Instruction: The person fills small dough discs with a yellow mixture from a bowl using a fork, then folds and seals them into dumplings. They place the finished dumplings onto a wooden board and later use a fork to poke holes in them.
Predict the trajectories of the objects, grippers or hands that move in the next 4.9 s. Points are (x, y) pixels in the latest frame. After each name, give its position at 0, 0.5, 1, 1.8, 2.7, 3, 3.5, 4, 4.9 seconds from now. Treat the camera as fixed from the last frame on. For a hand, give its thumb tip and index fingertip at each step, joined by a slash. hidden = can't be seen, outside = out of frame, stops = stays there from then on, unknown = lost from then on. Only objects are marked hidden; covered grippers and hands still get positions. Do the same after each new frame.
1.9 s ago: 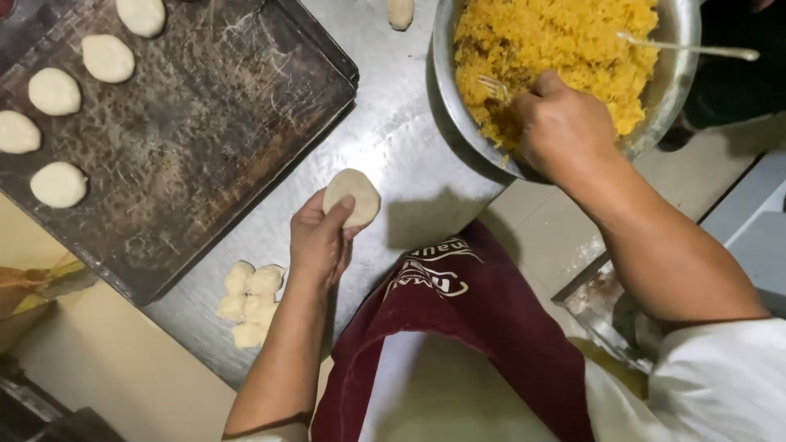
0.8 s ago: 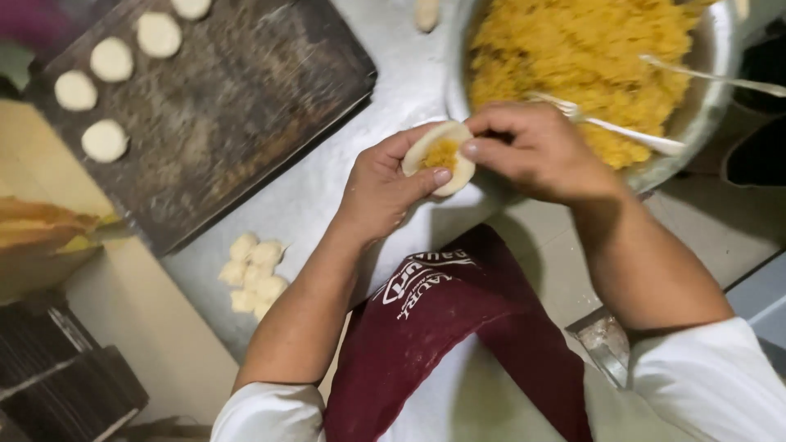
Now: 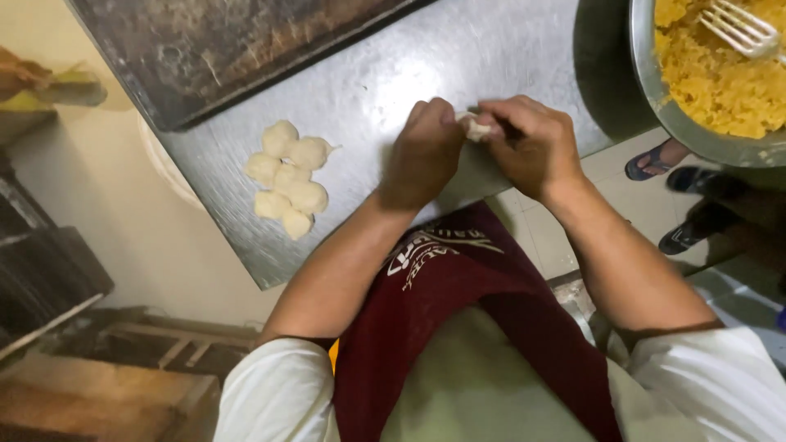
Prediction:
metal fork: (752, 37) (752, 37) (752, 37) (752, 37) (752, 37) (752, 37) (782, 50) (673, 68) (718, 62)
pale dough piece: (474, 126) (466, 118) (466, 118) hidden hidden outside stops
pale dough piece: (308, 152) (308, 152) (308, 152) (308, 152) (452, 148) (471, 145) (450, 148) (413, 109) outside
left hand: (469, 122)/(459, 121) (457, 134)/(441, 64) (200, 197)/(186, 175) (232, 181)/(232, 169) (479, 197)/(480, 160) (452, 164)/(450, 151) (453, 155)/(453, 127) (411, 111)/(416, 96) outside
right hand: (483, 126)/(475, 103) (479, 58)/(466, 26) (469, 127)/(462, 91) (330, 134)/(331, 122) (456, 91)/(435, 83) (665, 175)/(626, 154) outside (724, 123)/(690, 91) outside/(728, 134)

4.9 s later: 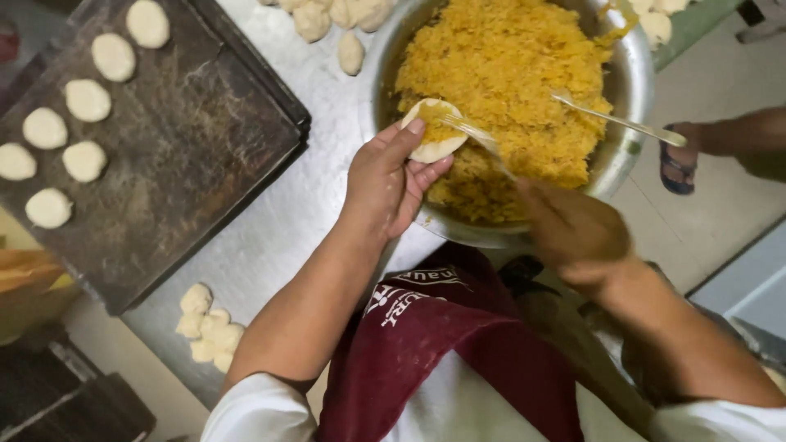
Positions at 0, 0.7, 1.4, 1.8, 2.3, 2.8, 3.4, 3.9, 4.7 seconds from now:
metal fork: (491, 150) (462, 134) (462, 134) (462, 134) (462, 134) hidden hidden hidden hidden
pale dough piece: (85, 161) (85, 161) (85, 161) (85, 161) (85, 161) (85, 161) (100, 141) hidden hidden
pale dough piece: (434, 129) (297, 208) (349, 225) (333, 231) (340, 223) (98, 145) (134, 122) hidden hidden
pale dough piece: (196, 298) (196, 298) (196, 298) (196, 298) (196, 298) (196, 298) (196, 298) (196, 295) (292, 269)
left hand: (418, 123)/(427, 120) (294, 224)/(289, 185) (344, 225)/(343, 232) (317, 230)/(326, 236) (111, 372)/(116, 352) (62, 374)/(62, 360) (94, 141)/(80, 139) unknown
right hand: (527, 185)/(523, 199) (302, 241)/(279, 220) (348, 236)/(338, 218) (316, 213)/(295, 201) (339, 225)/(329, 198) (125, 142)/(82, 137) (138, 117)/(125, 104) (182, 285)/(164, 285) (257, 259)/(245, 252)

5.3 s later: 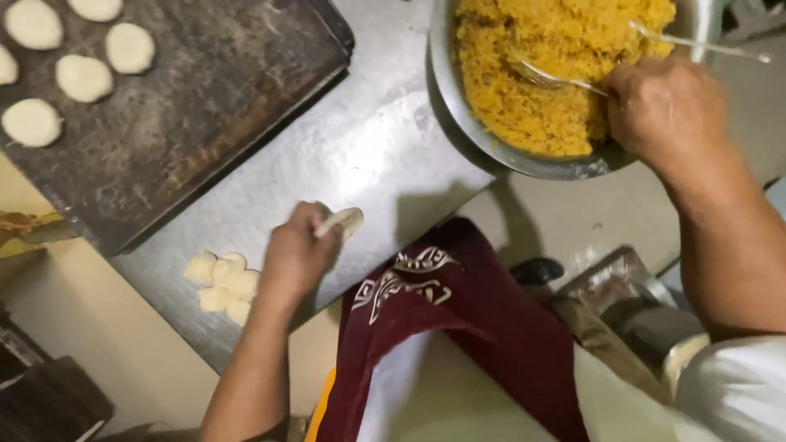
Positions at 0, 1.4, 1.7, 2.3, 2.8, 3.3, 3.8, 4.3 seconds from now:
metal fork: (571, 82) (533, 97) (513, 135) (553, 99) (565, 85) (565, 64) stops
pale dough piece: (340, 223) (312, 195) (319, 204) (498, 84) (461, 87) (339, 135) (374, 175) (379, 170)
left hand: (337, 222)/(322, 228) (307, 211)/(310, 182) (316, 201)/(323, 190) (481, 72)/(492, 68) (444, 73)/(459, 58) (342, 168)/(317, 112) (366, 191)/(357, 169) (376, 179)/(375, 166)
right hand: (611, 97)/(613, 89) (555, 135)/(540, 118) (535, 151)/(518, 153) (600, 122)/(598, 106) (602, 84)/(591, 56) (361, 169)/(340, 139) (383, 177)/(377, 178) (385, 164)/(367, 138)

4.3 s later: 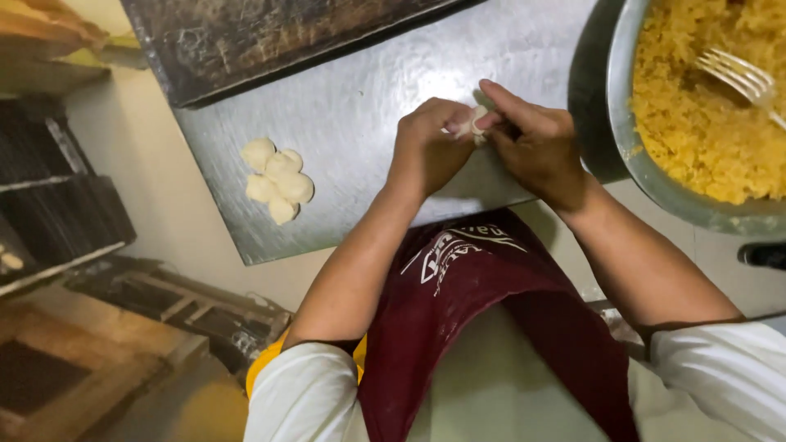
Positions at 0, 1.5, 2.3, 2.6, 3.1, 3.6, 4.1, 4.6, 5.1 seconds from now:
metal fork: (755, 91) (755, 91) hidden hidden hidden (776, 99) (727, 79) (678, 105) (680, 167)
pale dough piece: (474, 124) outside hidden hidden hidden hidden outside stops
pale dough piece: (258, 153) (258, 153) (244, 139) (397, 171) (400, 158) (420, 166) (403, 143) (401, 127) (540, 77)
left hand: (467, 133)/(474, 119) (142, 182)/(130, 161) (298, 199)/(281, 177) (333, 201)/(326, 186) (423, 234)/(423, 179) (406, 173)/(401, 145) (404, 143)/(414, 125) (399, 132)/(407, 115) (545, 87)/(548, 55)
right hand: (488, 121)/(486, 85) outside (254, 143)/(252, 142) (387, 174)/(386, 153) (396, 117)/(374, 101) outside (778, 154)/(782, 111) (690, 160)/(689, 160) (755, 210)/(727, 181)

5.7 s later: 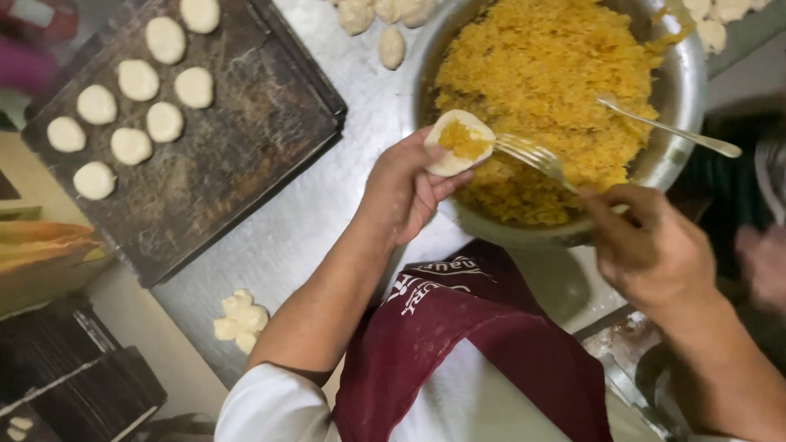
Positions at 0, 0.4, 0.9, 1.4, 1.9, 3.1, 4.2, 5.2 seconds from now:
metal fork: (559, 176) (555, 176) (555, 176) (555, 176) (555, 176) (555, 176) (555, 176) (526, 175)
pale dough piece: (458, 141) (409, 188) (358, 226) (377, 209) (386, 202) (345, 119) hidden hidden
pale dough piece: (237, 304) (237, 304) (237, 304) (237, 304) (237, 304) (237, 304) (237, 304) (356, 239)
left hand: (441, 156)/(455, 128) (376, 209)/(382, 174) (288, 255)/(308, 223) (329, 247)/(330, 218) (360, 213)/(364, 202) (165, 314)/(156, 300) (292, 298)/(299, 300) (344, 243)/(333, 249)
right hand: (603, 207)/(586, 189) (409, 196)/(403, 184) (326, 241)/(322, 231) (357, 229)/(347, 219) (370, 204)/(352, 174) (300, 145)/(296, 124) (324, 224)/(326, 206) (569, 188)/(563, 190)

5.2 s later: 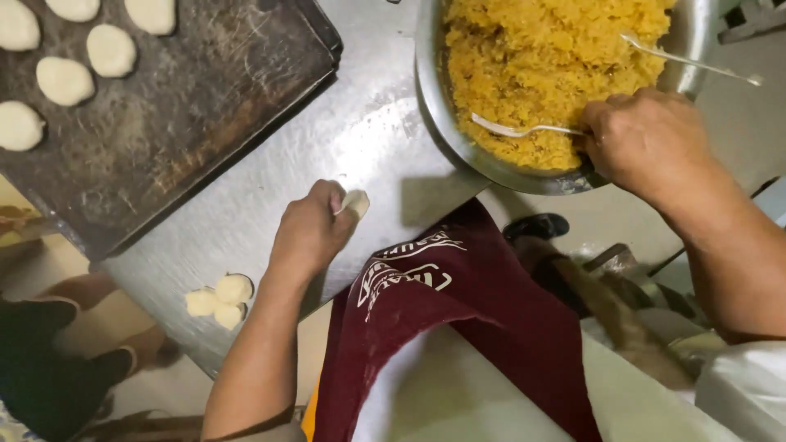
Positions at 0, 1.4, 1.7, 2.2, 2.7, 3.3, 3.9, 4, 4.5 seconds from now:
metal fork: (540, 129) (556, 127) (528, 85) (580, 102) (580, 102) (580, 102) (580, 102) (580, 102) hidden
pale dough piece: (352, 206) (427, 120) (461, 52) (394, 138) (367, 187) (378, 181) (375, 182) (378, 190) (113, 172)
left hand: (349, 207)/(336, 214) (417, 114)/(427, 96) (480, 38)/(475, 21) (385, 141)/(379, 104) (360, 199)/(344, 175) (368, 188)/(354, 153) (75, 229)/(45, 218) outside outside
right hand: (600, 135)/(594, 138) (583, 148)/(577, 130) (607, 119)/(586, 95) (415, 130)/(410, 120) (374, 188)/(368, 185) (376, 175)/(349, 152) (357, 177)/(346, 157) (379, 203)/(369, 177) (151, 222)/(95, 213)

